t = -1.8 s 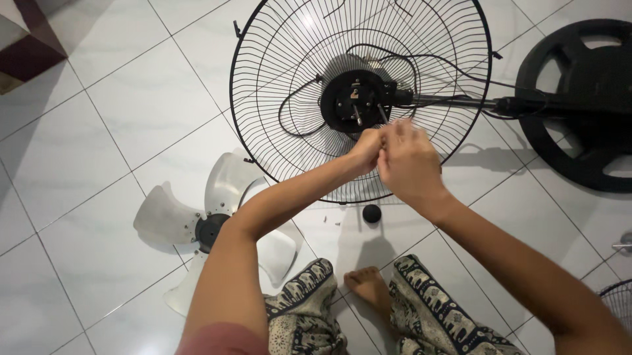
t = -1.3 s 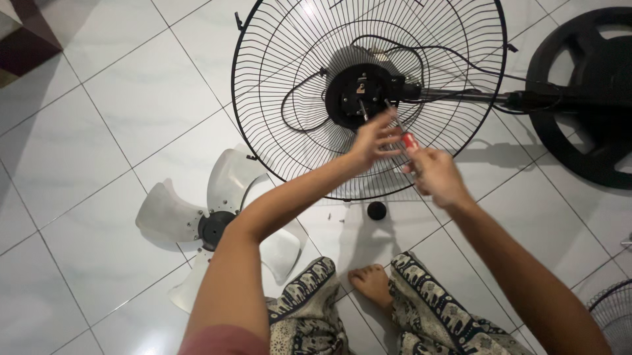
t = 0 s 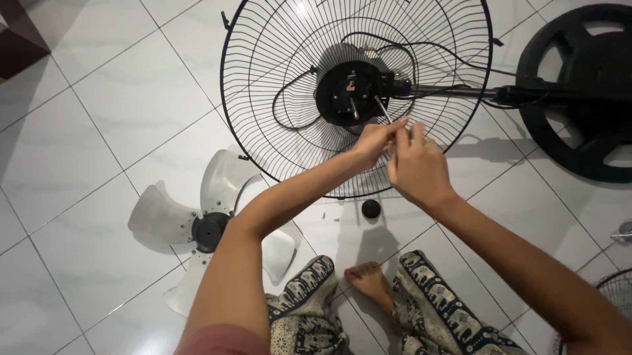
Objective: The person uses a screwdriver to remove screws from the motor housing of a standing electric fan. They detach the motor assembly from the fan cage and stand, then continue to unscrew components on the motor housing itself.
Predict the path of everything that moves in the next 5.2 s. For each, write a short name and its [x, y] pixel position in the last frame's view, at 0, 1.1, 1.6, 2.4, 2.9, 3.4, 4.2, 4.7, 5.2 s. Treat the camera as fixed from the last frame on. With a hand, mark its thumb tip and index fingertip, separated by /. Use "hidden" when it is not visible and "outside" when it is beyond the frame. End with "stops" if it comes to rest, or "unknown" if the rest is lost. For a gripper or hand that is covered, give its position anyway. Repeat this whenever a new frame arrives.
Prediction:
red-handled screwdriver: [394, 128] [390, 123] [404, 128] [391, 107] [398, 108] [401, 122] [401, 120] [404, 108] [410, 137]
left hand: [404, 118]/[407, 136] [407, 116]/[401, 134] [349, 97]/[360, 118] [355, 98]/[362, 101] [387, 101]/[389, 116] [390, 105]/[396, 115] [355, 99]/[363, 101] [354, 101]/[362, 101] [357, 108]/[362, 109]
right hand: [397, 159]/[404, 140] [407, 148]/[408, 130] [405, 136]/[415, 136] [403, 130]/[405, 119] [408, 128]/[413, 118] [401, 124]/[402, 144] [402, 135]/[416, 136] [414, 116]/[425, 116] [426, 142]/[415, 144]

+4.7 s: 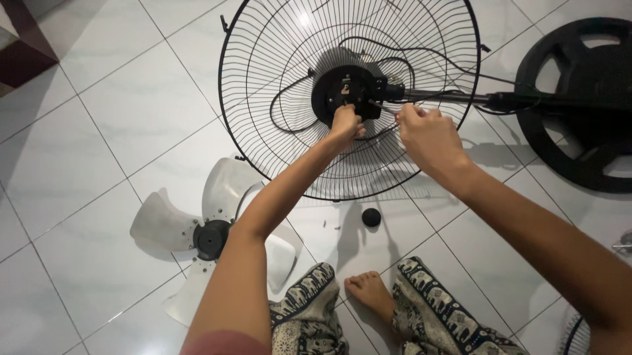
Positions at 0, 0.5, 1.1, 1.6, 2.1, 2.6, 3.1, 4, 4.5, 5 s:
red-handled screwdriver: [397, 115] [404, 144] [391, 130] [393, 140] [388, 133] [397, 144] [394, 142] [393, 145] stops
left hand: [350, 109]/[358, 109] [352, 115]/[358, 117] [354, 113]/[359, 116] [354, 112]/[360, 117] [401, 128]/[395, 149] [350, 119]/[366, 135] [354, 119]/[356, 131] [350, 116]/[354, 132] [390, 133]/[399, 142] [351, 111]/[362, 124]
right hand: [406, 124]/[418, 123] [419, 149]/[409, 151] [400, 152]/[399, 138] [401, 152]/[407, 151] [392, 171]/[401, 148] [410, 148]/[399, 165] [398, 145]/[404, 175] [406, 155]/[406, 154] [405, 149]/[392, 160] [400, 149]/[389, 168]

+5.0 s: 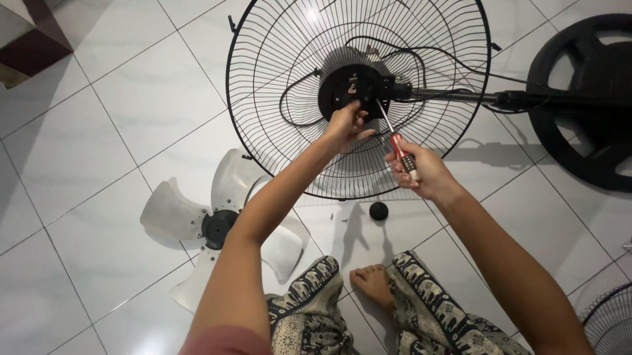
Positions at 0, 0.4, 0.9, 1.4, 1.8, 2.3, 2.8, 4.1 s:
red-handled screwdriver: [396, 141] [394, 134] [392, 124] [390, 120] [399, 132] [397, 121] [394, 123] [390, 131]
left hand: [356, 100]/[367, 114] [355, 105]/[360, 117] [355, 103]/[358, 115] [393, 113]/[392, 124] [360, 106]/[374, 122] [360, 105]/[359, 116] [358, 102]/[358, 114] [358, 99]/[361, 110]
right hand: [403, 140]/[392, 159] [391, 154]/[395, 153] [402, 129]/[413, 120] [386, 148]/[396, 123] [406, 131]/[396, 147] [396, 121]/[396, 137] [399, 144]/[407, 134] [391, 132]/[389, 151]

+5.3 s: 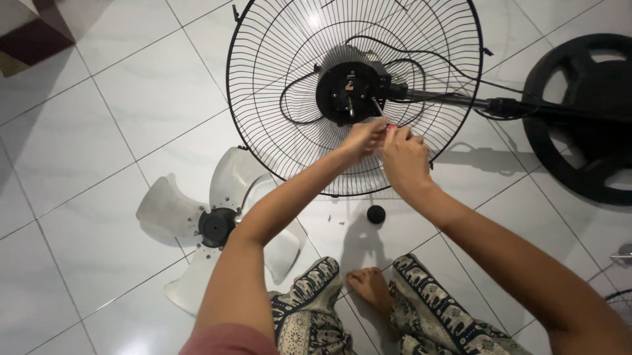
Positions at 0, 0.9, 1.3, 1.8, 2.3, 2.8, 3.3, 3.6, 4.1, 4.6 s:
red-handled screwdriver: [389, 125] [386, 131] [389, 131] [395, 142] [387, 128] [398, 128] [382, 122] [385, 123] [390, 131] [393, 135]
left hand: [382, 121]/[386, 133] [354, 105]/[359, 116] [355, 107]/[360, 118] [354, 108]/[359, 118] [354, 107]/[358, 117] [353, 108]/[357, 117] [372, 121]/[372, 140] [388, 123]/[387, 134] [390, 120]/[390, 137] [386, 125]/[397, 131]
right hand: [393, 148]/[401, 135] [379, 140]/[391, 161] [387, 158]/[398, 144] [400, 148]/[401, 162] [384, 144]/[397, 143] [406, 128]/[394, 133] [383, 152]/[386, 144] [392, 148]/[389, 129] [387, 144]/[397, 139] [395, 138]/[399, 150]

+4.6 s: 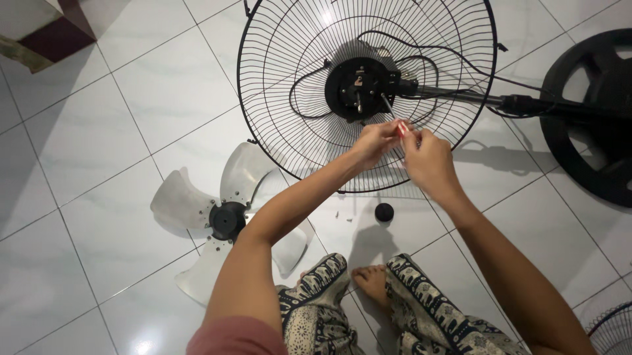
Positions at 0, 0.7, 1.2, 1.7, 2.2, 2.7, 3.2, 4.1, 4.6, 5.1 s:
red-handled screwdriver: [402, 128] [403, 127] [403, 134] [409, 141] [409, 155] [417, 186] [396, 144] [383, 112] [385, 107] [368, 84]
small metal screw: hidden hidden hidden [382, 97] [379, 106] [341, 198] [343, 218] stops
left hand: [395, 118]/[407, 124] [394, 121]/[407, 128] [395, 126]/[406, 128] [378, 113]/[378, 110] [378, 96]/[381, 100] [347, 201]/[345, 200] [346, 192]/[336, 191] [357, 104]/[363, 112] stops
right hand: [404, 131]/[408, 143] [401, 144]/[411, 135] [397, 147]/[412, 144] [412, 166]/[425, 151] [415, 181]/[426, 166] [415, 207]/[430, 196] [396, 167]/[409, 157] [384, 134]/[395, 123] [387, 119]/[394, 116] [382, 108]/[388, 87]

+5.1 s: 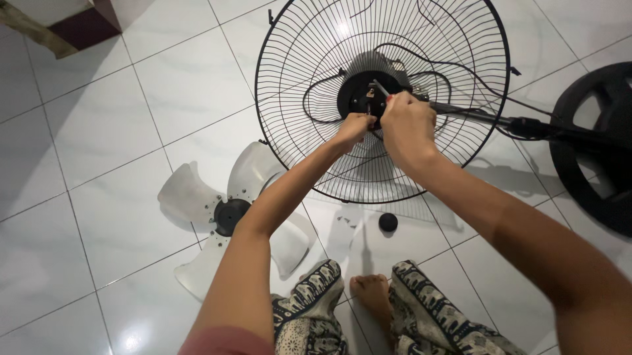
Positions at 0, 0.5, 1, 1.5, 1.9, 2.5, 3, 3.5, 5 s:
red-handled screwdriver: [388, 97] [388, 111] [397, 93] [389, 93] [389, 87] [384, 95] [396, 79] stops
left hand: [373, 116]/[376, 127] [375, 117]/[381, 127] [379, 108]/[384, 117] [376, 108]/[383, 117] [379, 104]/[392, 109] [379, 97]/[393, 94] [381, 102]/[397, 105] [381, 104]/[392, 105] [377, 102]/[389, 103]
right hand: [399, 121]/[408, 101] [382, 134]/[397, 115] [405, 111]/[411, 110] [387, 126]/[404, 104] [391, 123]/[396, 111] [376, 109]/[405, 82] [408, 97]/[404, 77] [380, 91]/[402, 50] [390, 114]/[391, 109]

